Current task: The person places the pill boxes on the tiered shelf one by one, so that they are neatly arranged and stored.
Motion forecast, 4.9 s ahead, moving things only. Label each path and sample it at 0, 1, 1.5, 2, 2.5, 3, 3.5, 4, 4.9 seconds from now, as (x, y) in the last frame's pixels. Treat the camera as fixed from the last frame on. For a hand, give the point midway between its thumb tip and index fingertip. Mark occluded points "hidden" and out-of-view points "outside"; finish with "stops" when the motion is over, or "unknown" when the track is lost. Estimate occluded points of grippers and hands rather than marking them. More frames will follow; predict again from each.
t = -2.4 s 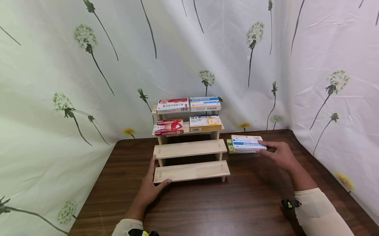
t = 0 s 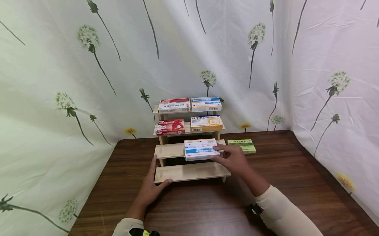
white and blue pill box: (201, 149) (183, 148) (176, 149) stops
right hand: (204, 153) (185, 151) (177, 151) (175, 151) (175, 152) (179, 149) (187, 149) (197, 145) (218, 142)

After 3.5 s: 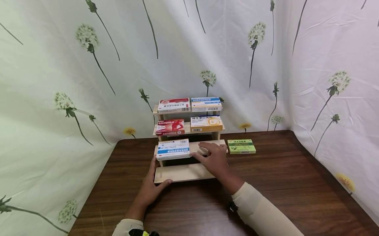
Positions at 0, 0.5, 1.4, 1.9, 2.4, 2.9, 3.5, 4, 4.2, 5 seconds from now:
right hand: (187, 149) (197, 146) (218, 142) (225, 142) (232, 141) (235, 140) (237, 142) (237, 145) (237, 146) (238, 148)

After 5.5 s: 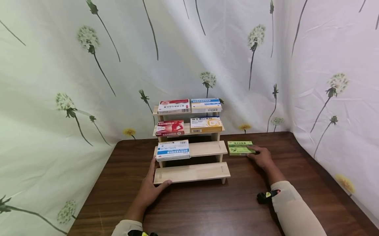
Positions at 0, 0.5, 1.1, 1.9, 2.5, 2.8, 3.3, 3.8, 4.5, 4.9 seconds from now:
green pill box: (242, 147) (241, 147) (243, 147) (245, 141) (246, 138) (245, 137) (245, 138) (243, 141) (224, 147) (213, 146)
right hand: (239, 149) (240, 149) (242, 147) (245, 143) (246, 140) (246, 139) (247, 141) (245, 144) (227, 151) (217, 150)

